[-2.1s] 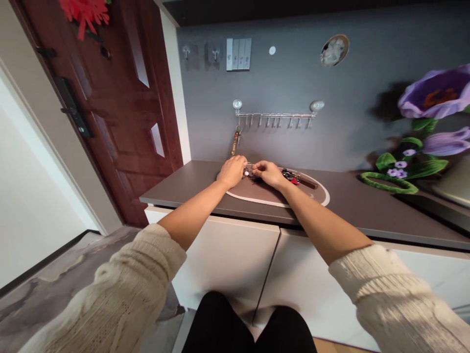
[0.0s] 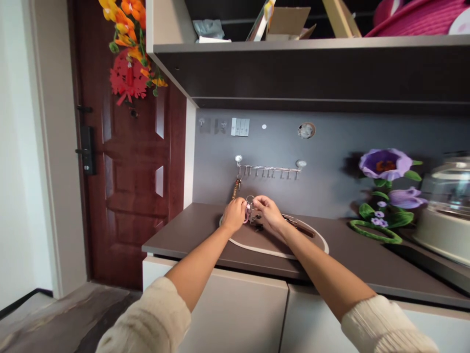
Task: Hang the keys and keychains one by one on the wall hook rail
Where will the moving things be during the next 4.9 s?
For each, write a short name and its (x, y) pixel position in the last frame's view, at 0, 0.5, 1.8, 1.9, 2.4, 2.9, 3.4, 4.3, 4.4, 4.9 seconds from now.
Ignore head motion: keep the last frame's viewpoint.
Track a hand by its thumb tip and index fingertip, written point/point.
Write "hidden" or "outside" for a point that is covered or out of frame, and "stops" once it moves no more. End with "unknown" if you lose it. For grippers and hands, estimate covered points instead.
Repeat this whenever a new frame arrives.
pink loop keychain: (248, 212) (244, 190) stops
left hand: (244, 202)/(245, 205) (237, 205)/(238, 209) (237, 206)/(237, 209) (237, 206)/(237, 209) (243, 212)/(244, 213) (253, 216)/(252, 216) (252, 217)/(251, 219) (249, 205)/(251, 209) stops
right hand: (253, 200)/(254, 202) (252, 180)/(252, 181) (252, 180)/(249, 181) (253, 181)/(251, 182) (260, 200)/(259, 201) (264, 220)/(260, 219) (263, 219)/(257, 219) (256, 210)/(255, 210) (256, 209)/(255, 209) (256, 206)/(257, 207)

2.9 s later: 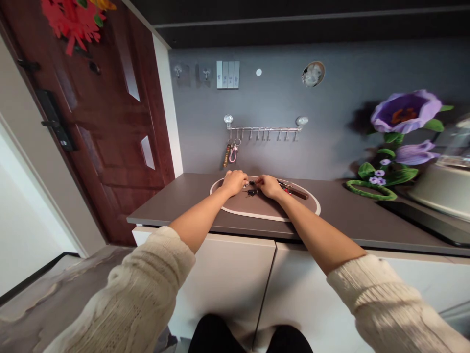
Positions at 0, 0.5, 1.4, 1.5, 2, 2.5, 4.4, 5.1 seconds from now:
bunch of silver keys: (250, 183) (251, 183) (247, 181) (247, 180) (247, 177) (250, 178) hidden (242, 150)
left hand: (247, 182)/(247, 182) (246, 183)/(245, 185) (242, 171)/(245, 175) (243, 170)/(245, 174) (244, 169)/(246, 171) (245, 170)/(247, 171) (236, 178)/(237, 180) (251, 185)/(253, 186)
right hand: (259, 186)/(255, 184) (258, 185)/(252, 185) (251, 176)/(249, 176) (250, 175)/(249, 175) (250, 171)/(251, 172) (252, 170)/(253, 173) unknown

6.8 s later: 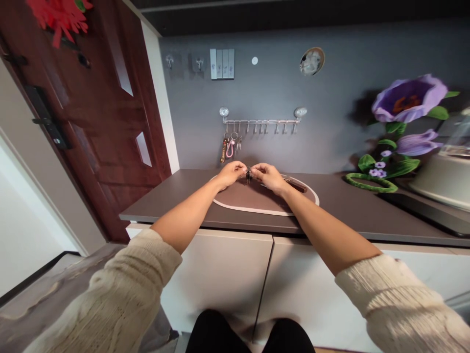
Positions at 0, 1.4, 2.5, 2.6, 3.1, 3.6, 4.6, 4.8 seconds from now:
black-headed keys: (248, 176) (249, 138) stops
right hand: (250, 169)/(251, 171) (253, 135)/(252, 136) (252, 139)/(251, 140) (255, 142)/(253, 141) (260, 162)/(258, 163) (262, 178)/(257, 178) (258, 178)/(255, 178) (255, 174)/(253, 173)

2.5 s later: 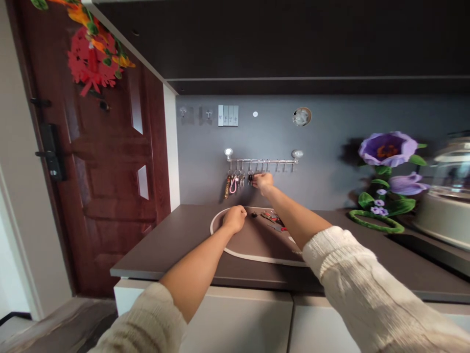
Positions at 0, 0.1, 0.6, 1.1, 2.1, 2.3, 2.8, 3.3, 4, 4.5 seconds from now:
small black-headed key: (254, 215) (254, 215) (254, 215) (254, 215) (250, 214) (253, 212) (258, 209) (261, 206) (259, 174) (258, 175)
left hand: (244, 214)/(247, 216) (245, 214)/(247, 216) (243, 213)/(246, 216) (246, 212)/(252, 206) (249, 209)/(251, 210) (251, 207)/(253, 209) (256, 204)/(257, 204) (255, 202)/(257, 203) (250, 210)/(253, 213) (249, 210)/(252, 214)
right hand: (253, 176)/(252, 177) (256, 179)/(255, 179) (262, 200)/(261, 201) (265, 217)/(261, 216) (262, 216)/(258, 216) (258, 213)/(256, 211) (259, 204)/(260, 207) (263, 200)/(264, 203) (262, 171)/(261, 171) (261, 170)/(259, 171)

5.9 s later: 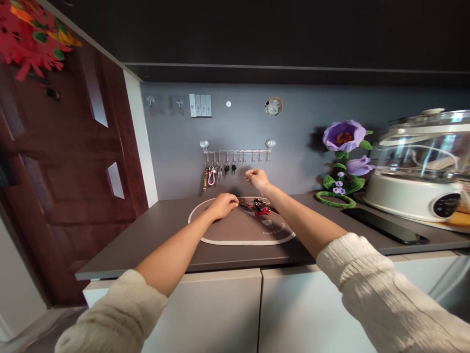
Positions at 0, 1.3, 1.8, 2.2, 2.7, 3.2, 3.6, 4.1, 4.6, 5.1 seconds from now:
key with red cord: (264, 212) (264, 212) (251, 207) (247, 207) (247, 207) (249, 207) (256, 205) (258, 195) (254, 174) (244, 165)
left hand: (237, 204)/(239, 205) (252, 210)/(253, 213) (241, 200)/(242, 203) (244, 194)/(244, 196) (250, 193)/(248, 194) (247, 190)/(245, 191) (246, 191)/(245, 192) (250, 195)/(249, 194) (239, 195)/(239, 197) (237, 198)/(238, 201)
right hand: (247, 174)/(246, 175) (270, 199)/(265, 196) (269, 200)/(263, 197) (261, 201)/(258, 200) (251, 204)/(248, 204) (252, 200)/(250, 201) (256, 193)/(255, 193) (256, 183)/(255, 184) (251, 166)/(253, 168) (244, 158)/(243, 160)

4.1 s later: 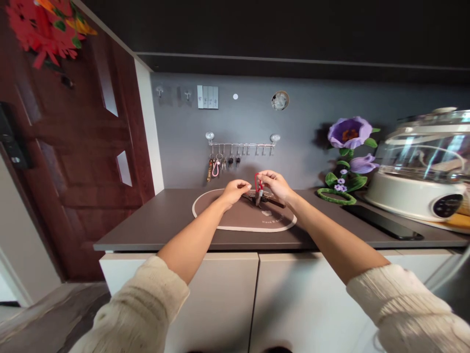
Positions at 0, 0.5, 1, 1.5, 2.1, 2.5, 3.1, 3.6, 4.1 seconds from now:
key with red cord: (260, 186) (257, 167) (248, 159) (246, 158) (246, 161) (246, 163) stops
left hand: (252, 186)/(251, 186) (241, 186)/(242, 188) (239, 189)/(240, 193) stops
right hand: (258, 175)/(257, 177) (254, 159)/(256, 161) (248, 151)/(247, 153) (247, 150)/(245, 150) (249, 154)/(247, 150) (249, 159)/(248, 155) (248, 161)/(247, 157) (252, 177)/(250, 177) (251, 192)/(250, 193)

